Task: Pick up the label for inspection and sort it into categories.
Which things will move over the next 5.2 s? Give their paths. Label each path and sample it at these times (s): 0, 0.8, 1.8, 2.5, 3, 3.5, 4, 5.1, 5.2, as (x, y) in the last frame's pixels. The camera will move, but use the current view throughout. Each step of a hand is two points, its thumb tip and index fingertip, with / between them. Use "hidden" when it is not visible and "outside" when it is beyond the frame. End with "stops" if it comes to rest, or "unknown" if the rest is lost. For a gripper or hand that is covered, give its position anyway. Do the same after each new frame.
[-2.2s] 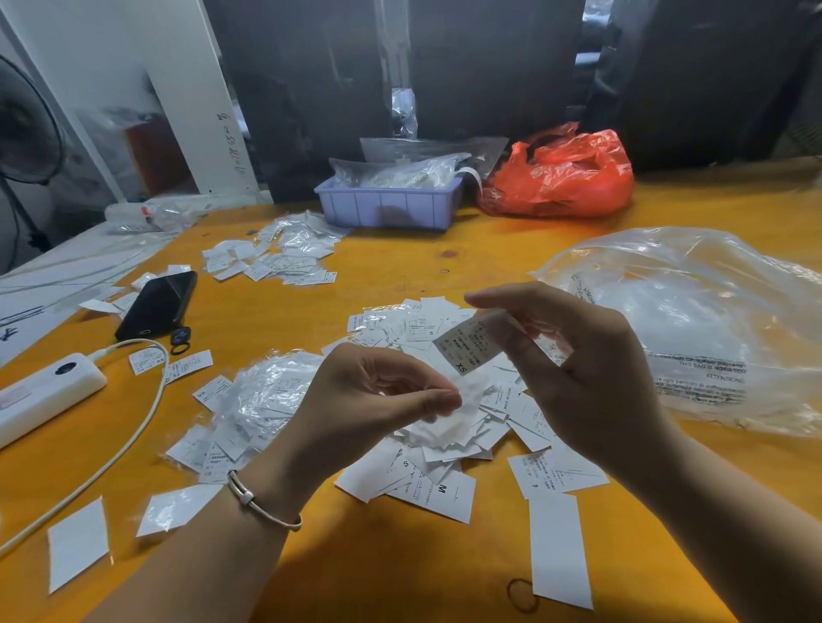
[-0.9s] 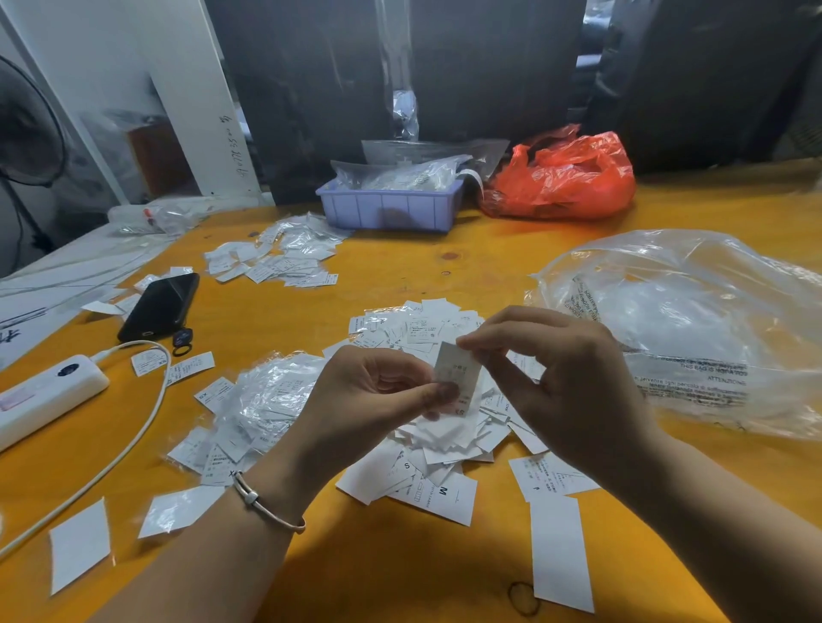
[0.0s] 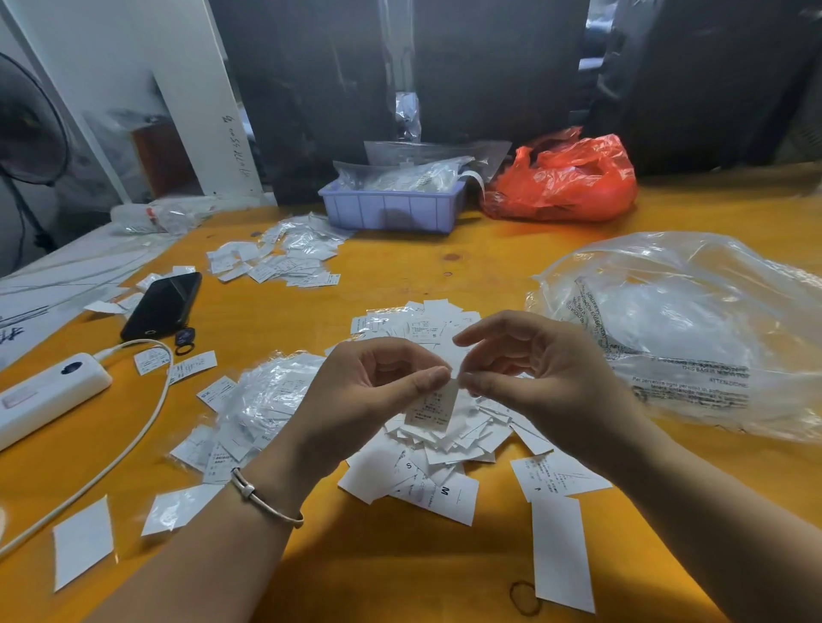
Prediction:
white printed paper label: hidden hidden hidden hidden hidden (496, 331) (495, 315) (463, 355) (491, 313)
small clear plastic sleeve: hidden hidden (480, 347) (414, 375) (426, 377) (438, 375) (453, 382) (461, 422) (461, 407)
left hand: (446, 373)/(448, 377) (311, 374)/(308, 371) (442, 362)/(434, 329) (409, 378)/(406, 364) (412, 369)/(408, 372) (409, 365)/(414, 366) (435, 372)/(432, 373) (453, 400)/(453, 407) (448, 394)/(448, 399)
right hand: (464, 378)/(456, 346) (605, 330)/(625, 322) (507, 332)/(494, 334) (467, 379)/(460, 327) (457, 386)/(456, 375) (509, 317)/(500, 322) (518, 318)/(492, 308) (464, 362)/(464, 367) (497, 327)/(484, 317)

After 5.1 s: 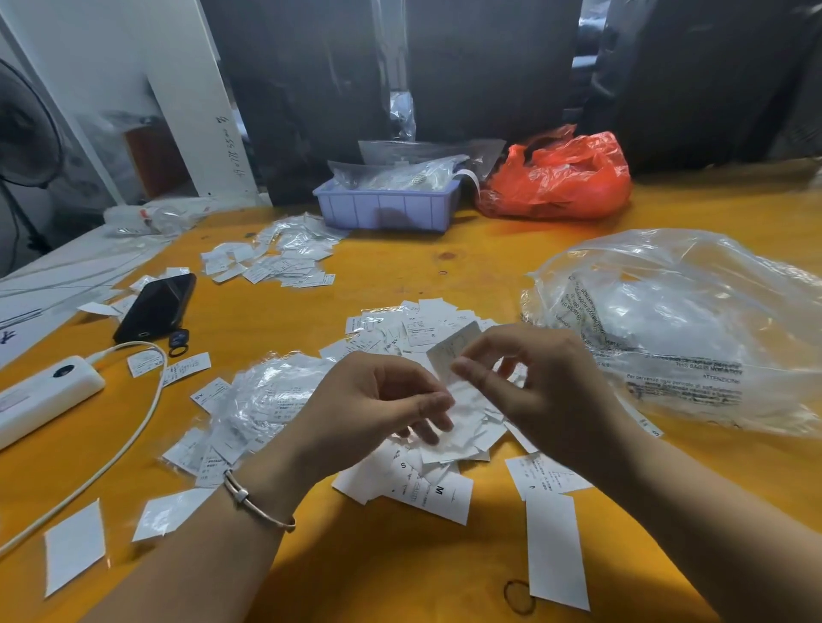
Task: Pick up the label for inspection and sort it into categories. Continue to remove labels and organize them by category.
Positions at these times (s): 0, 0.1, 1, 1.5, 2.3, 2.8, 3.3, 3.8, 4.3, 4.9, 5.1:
white printed paper label: (456, 353) (484, 311) (477, 334) (476, 372) (432, 417) (298, 356) (303, 376) hidden hidden hidden hidden
small clear plastic sleeve: (455, 420) (454, 405) (457, 400) (454, 421) (432, 417) (298, 356) (303, 376) hidden hidden hidden hidden
small clear plastic sleeve: hidden hidden hidden hidden hidden hidden hidden hidden hidden (543, 318) (493, 344)
left hand: (446, 398)/(447, 406) (441, 392)/(441, 397) (443, 390)/(451, 387) (448, 397)/(455, 398) (440, 386)/(450, 384) (307, 320)/(315, 325) (314, 378)/(306, 346) (383, 361)/(382, 327) (395, 369)/(397, 338) (407, 370)/(405, 334) (436, 363)/(418, 312)
right hand: (457, 360)/(457, 365) (490, 325)/(476, 315) (491, 338)/(482, 277) (491, 356)/(458, 335) (445, 382)/(440, 378) (578, 291)/(572, 297) (605, 326)/(633, 311) (615, 296)/(627, 304) (607, 290)/(620, 297) (551, 285)/(559, 289) (511, 319)/(513, 323)

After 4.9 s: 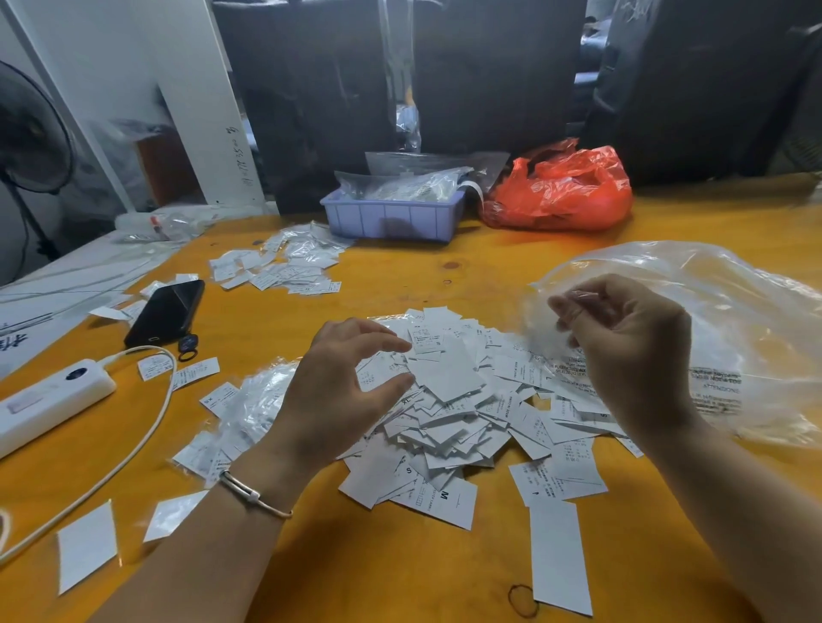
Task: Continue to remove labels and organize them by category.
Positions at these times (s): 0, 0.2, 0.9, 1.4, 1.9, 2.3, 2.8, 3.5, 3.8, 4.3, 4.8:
white printed paper label: (447, 369) (447, 369) (447, 369) (447, 369) (447, 369) (448, 370) (448, 371) (499, 326) (502, 314) (485, 343) (468, 392)
small clear plastic sleeve: (546, 328) (498, 352) (431, 381) (440, 385) (451, 404) (449, 416) (393, 344) (428, 356) (436, 362) (439, 367) (445, 417)
left hand: (413, 377)/(412, 342) (443, 370)/(425, 321) (433, 377)/(422, 387) (432, 380)/(434, 373) (451, 405)/(438, 407) (447, 415)/(447, 414) (391, 349)/(388, 355) (437, 374)/(426, 367) (438, 379)/(430, 374) (442, 384)/(432, 380) (455, 411)/(442, 412)
right hand: (554, 296)/(562, 300) (515, 329)/(517, 333) (657, 327)/(647, 301) (466, 360)/(469, 339) (459, 382)/(462, 395) (448, 387)/(457, 402) (451, 393)/(441, 372) (508, 326)/(504, 326) (512, 319)/(516, 320) (493, 341)/(494, 350) (475, 381)/(480, 388)

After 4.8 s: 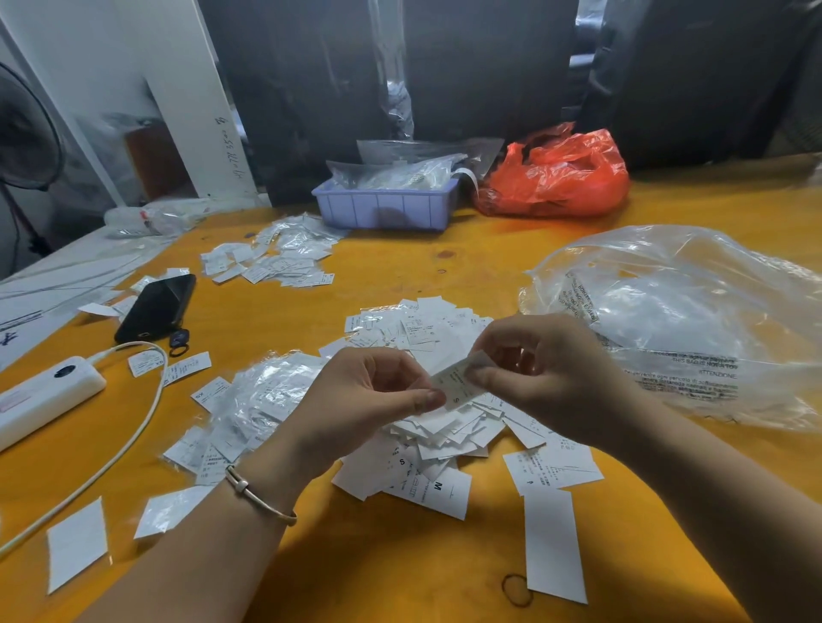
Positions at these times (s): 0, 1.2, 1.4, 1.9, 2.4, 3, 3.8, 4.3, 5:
white printed paper label: (460, 382) (386, 384) (305, 390) hidden hidden hidden hidden hidden hidden
small clear plastic sleeve: (437, 407) (386, 382) (305, 390) hidden hidden hidden hidden hidden hidden
white printed paper label: hidden (438, 362) (438, 362) (438, 362) (438, 362) hidden hidden (436, 365) (492, 304)
small clear plastic sleeve: hidden hidden hidden hidden (507, 331) (442, 378) (431, 371) (391, 350) (433, 365)
left hand: (447, 401)/(434, 402) (388, 345)/(390, 353) (313, 348)/(311, 360) (323, 343)/(304, 318) (427, 348)/(419, 330) (436, 379)/(423, 394) (425, 357)/(430, 344) (403, 355)/(394, 357) (430, 367)/(428, 371)
right hand: (467, 370)/(472, 377) (474, 339)/(474, 332) (587, 306)/(577, 301) (617, 317)/(610, 321) (528, 293)/(519, 281) (483, 338)/(476, 323) (436, 360)/(437, 370) (433, 390)/(428, 369) (489, 325)/(483, 317)

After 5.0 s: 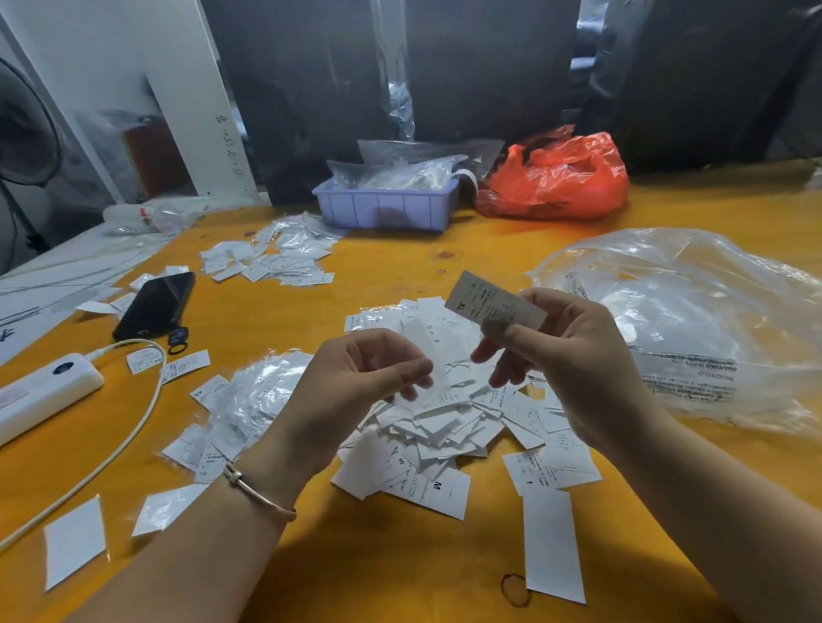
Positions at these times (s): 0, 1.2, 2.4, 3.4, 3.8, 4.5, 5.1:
white printed paper label: (493, 304) (479, 329) (480, 334) (474, 345) (475, 368) (435, 385) (430, 404)
small clear plastic sleeve: (434, 365) (439, 377) (436, 398) (438, 403) (437, 408) (432, 399) (430, 404)
left hand: (431, 366)/(428, 370) (437, 377)/(432, 379) (448, 390)/(436, 384) (448, 391)/(439, 386) (451, 391)/(449, 384) (444, 375)/(449, 380) (442, 367)/(442, 377)
right hand: (490, 325)/(484, 317) (480, 321)/(461, 340) (491, 339)/(483, 341) (484, 350)/(480, 354) (489, 369)/(486, 377) (464, 349)/(453, 342) (447, 362)/(441, 359)

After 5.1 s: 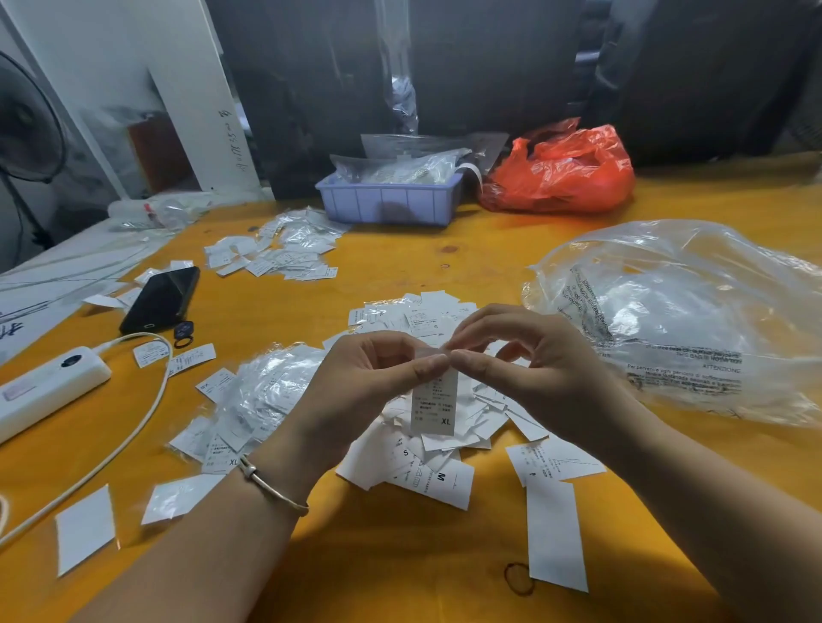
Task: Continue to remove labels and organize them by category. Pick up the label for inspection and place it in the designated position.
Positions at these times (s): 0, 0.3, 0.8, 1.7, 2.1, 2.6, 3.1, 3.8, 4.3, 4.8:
white printed paper label: (434, 396) (335, 373) (305, 375) hidden hidden hidden hidden hidden hidden hidden
small clear plastic sleeve: (434, 396) (335, 373) (305, 375) hidden hidden hidden hidden hidden hidden hidden
small clear plastic sleeve: hidden hidden hidden hidden (491, 327) (410, 337) (383, 320) (398, 332) (413, 347) (429, 355)
left hand: (446, 359)/(445, 369) (354, 340)/(348, 355) (313, 367)/(306, 355) (403, 358)/(404, 358) (434, 352)/(425, 321) (396, 334)/(391, 342) (386, 333)/(368, 316) (391, 334)/(393, 339) (424, 359)/(420, 331) (438, 370)/(433, 338)
right hand: (451, 354)/(445, 351) (481, 330)/(477, 326) (587, 312)/(595, 292) (627, 292)/(634, 304) (509, 314)/(510, 320) (480, 345)/(480, 310) (436, 392)/(430, 347) (501, 315)/(507, 311) (492, 323)/(495, 319) (481, 324)/(479, 330)

